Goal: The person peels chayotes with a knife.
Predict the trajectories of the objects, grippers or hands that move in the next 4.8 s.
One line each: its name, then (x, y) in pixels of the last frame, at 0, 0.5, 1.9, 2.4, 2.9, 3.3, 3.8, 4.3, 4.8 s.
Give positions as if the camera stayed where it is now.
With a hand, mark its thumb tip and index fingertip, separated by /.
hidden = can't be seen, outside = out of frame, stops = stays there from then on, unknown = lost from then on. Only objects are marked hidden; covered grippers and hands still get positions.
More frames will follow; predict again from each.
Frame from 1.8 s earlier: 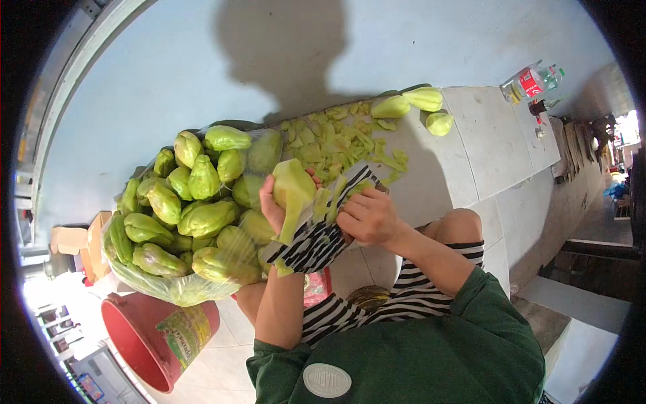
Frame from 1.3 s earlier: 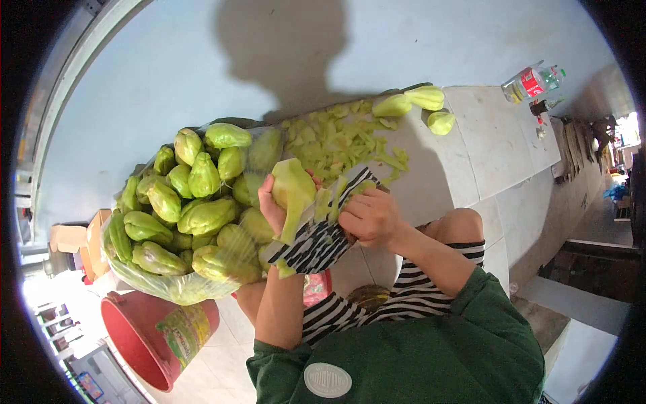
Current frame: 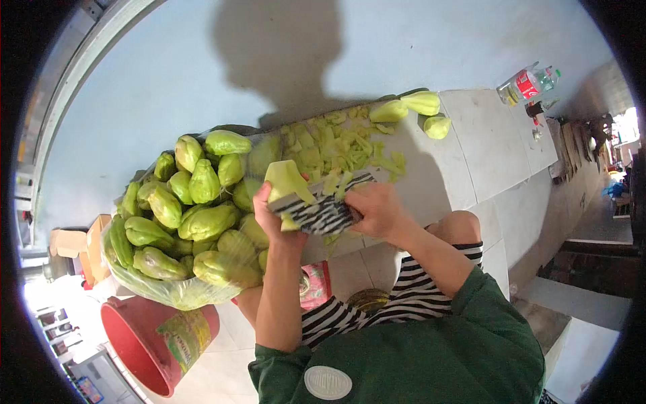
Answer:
peeled chayote: (285, 187) (288, 195) (290, 196) (290, 200) (279, 186) (291, 188) (282, 186) (279, 193) (285, 193)
broad cleaver knife with striped blade: (323, 209) (331, 198) (332, 188) (341, 165) (320, 214) (317, 224) (320, 213) (324, 198) (324, 176)
right hand: (350, 215)/(356, 204) (351, 218)/(359, 205) (348, 205)/(354, 194) (360, 186)/(365, 181) (348, 214)/(355, 204) (347, 223)/(349, 217) (347, 221)/(351, 211) (350, 216)/(353, 202) (347, 199)/(358, 195)

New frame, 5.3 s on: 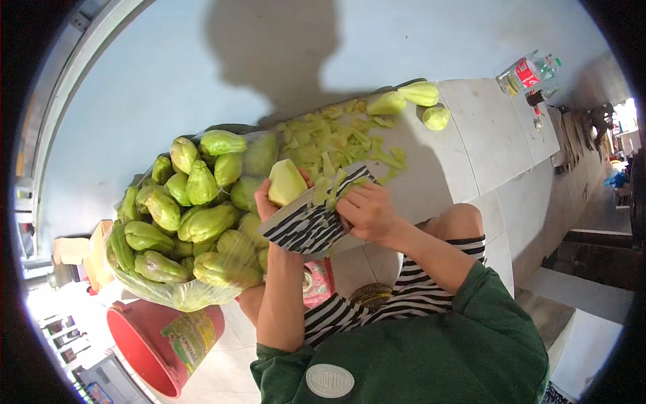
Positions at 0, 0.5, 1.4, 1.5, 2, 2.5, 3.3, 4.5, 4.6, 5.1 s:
broad cleaver knife with striped blade: (315, 217) (315, 211) (314, 210) (325, 192) (333, 161) (317, 223) (317, 208) (329, 181) (327, 181) (338, 157)
left hand: (264, 181)/(290, 170) (259, 183)/(283, 167) (265, 184)/(289, 170) (270, 186)/(294, 171) (256, 183)/(282, 161) (267, 178)/(296, 175) (265, 181)/(285, 162) (257, 181)/(279, 162) (254, 182)/(277, 162) (243, 175)/(271, 163)
right hand: (341, 218)/(346, 211) (342, 219)/(345, 205) (345, 217)/(348, 205) (348, 216)/(351, 204) (353, 186)/(361, 183) (344, 221)/(346, 214) (345, 211)/(349, 200) (352, 197)/(361, 186) (353, 200)/(359, 189) (352, 188)/(363, 187)

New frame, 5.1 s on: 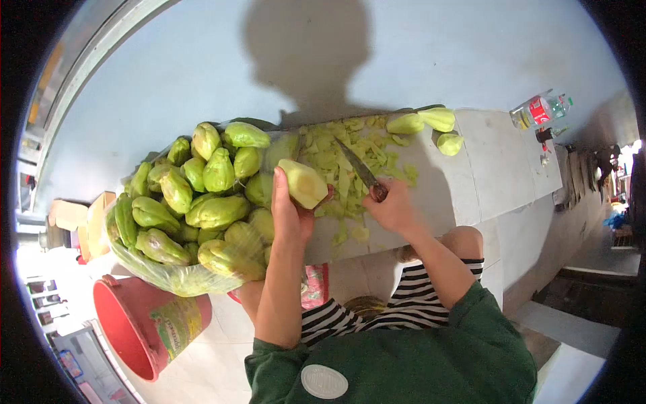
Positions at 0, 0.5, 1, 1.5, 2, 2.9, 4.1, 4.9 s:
peeled chayote: (304, 184) (295, 182) (294, 177) (315, 185) (365, 221) (370, 224) (373, 212) (372, 229)
broad cleaver knife with striped blade: (359, 167) (340, 187) (341, 182) (364, 166) (370, 179) (382, 188) (401, 188) (391, 196)
left hand: (270, 168)/(297, 162) (265, 172)/(289, 166) (273, 172)/(291, 161) (316, 185)/(313, 164) (362, 240)/(376, 185) (364, 222)/(374, 170) (363, 220)/(380, 169) (366, 236)/(378, 183)
right hand: (368, 198)/(378, 199) (360, 211)/(368, 203) (361, 208)/(370, 201) (377, 197)/(382, 185) (390, 200)/(387, 186) (398, 207)/(395, 193) (411, 205)/(409, 194) (395, 216)/(396, 207)

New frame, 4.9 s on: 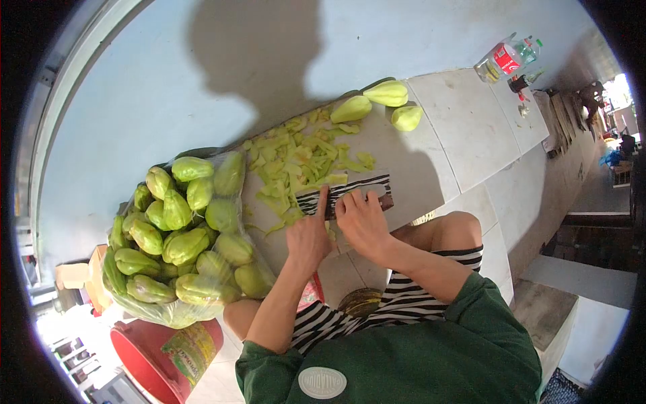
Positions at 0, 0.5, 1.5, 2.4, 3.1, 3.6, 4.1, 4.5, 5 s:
peeled chayote: (328, 234) (305, 219) (330, 240) (313, 226) (280, 196) (259, 203) (257, 206) (258, 204) (260, 209)
broad cleaver knife with striped blade: (339, 196) (343, 188) (337, 196) (339, 191) (321, 165) (283, 219) (272, 220) stops
left hand: (326, 241)/(323, 185) (315, 236)/(293, 179) (316, 242)/(323, 191) (316, 244)/(293, 184) (259, 180)/(277, 173) (237, 192)/(250, 185) (230, 196)/(243, 186) (230, 193)/(243, 184) (227, 193)/(238, 185)
right hand: (348, 217)/(347, 206) (356, 206)/(353, 192) (342, 222)/(343, 211) (353, 212)/(350, 198) (339, 198)/(345, 189) (292, 240)/(307, 240) (286, 241)/(295, 238) stops

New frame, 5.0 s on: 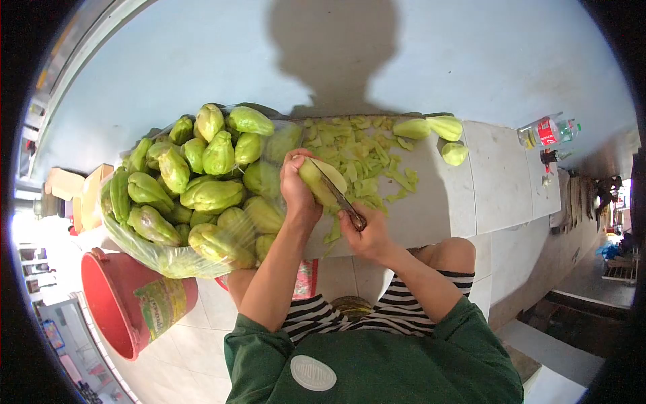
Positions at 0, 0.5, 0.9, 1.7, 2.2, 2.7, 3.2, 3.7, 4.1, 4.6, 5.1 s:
peeled chayote: (323, 184) (327, 184) (331, 186) (337, 184) (348, 173) (345, 172) (344, 174) (343, 179) (341, 195) (340, 180) (347, 179)
broad cleaver knife with striped blade: (337, 195) (339, 193) (340, 191) (340, 186) (348, 194) (344, 193) (346, 196) (355, 174) (354, 186) (345, 180) (352, 178)
left hand: (297, 157)/(308, 153) (297, 155)/(313, 154) (308, 158)/(321, 159) (306, 155)/(329, 155) (346, 176)/(336, 153) (343, 177)/(331, 150) (342, 177)/(329, 154) (308, 152)/(331, 145) (349, 180)/(347, 172) (353, 180)/(332, 155) (377, 199)/(339, 155)
right hand: (341, 218)/(348, 220) (343, 217)/(348, 217) (346, 215)/(350, 214) (348, 213)/(354, 215) (364, 204)/(369, 198) (364, 201)/(367, 197) (362, 206)/(367, 202) (361, 210)/(370, 210) (356, 226)/(367, 224) (357, 218)/(366, 216) (361, 220)/(368, 216)

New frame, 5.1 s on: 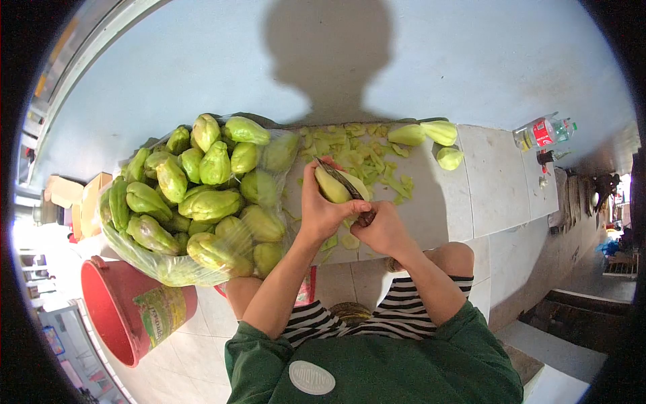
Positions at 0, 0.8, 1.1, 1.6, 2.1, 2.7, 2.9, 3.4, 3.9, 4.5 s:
peeled chayote: (340, 188) (342, 185) (339, 183) (318, 182) (309, 180) (301, 179) (301, 181) (303, 183) (316, 194) (325, 195)
broad cleaver knife with striped blade: (346, 186) (345, 184) (347, 183) (364, 172) (358, 174) (351, 201) (351, 203) (351, 206) (355, 199) (355, 194)
left hand: (370, 207)/(332, 164) (375, 214)/(303, 142) (371, 209)/(301, 141) (304, 166)/(316, 153) (287, 164)/(307, 150) (274, 156)/(304, 148) (276, 157)/(308, 151) (278, 160)/(308, 155) (295, 169)/(313, 170) (307, 167)/(325, 174)
right hand: (356, 227)/(362, 223) (357, 224)/(365, 222) (356, 224)/(362, 221) (370, 209)/(382, 211) (359, 203)/(371, 208) (365, 203)/(370, 217) (364, 204)/(370, 219) (365, 205)/(372, 221) (362, 200)/(369, 220) (364, 194)/(364, 214)

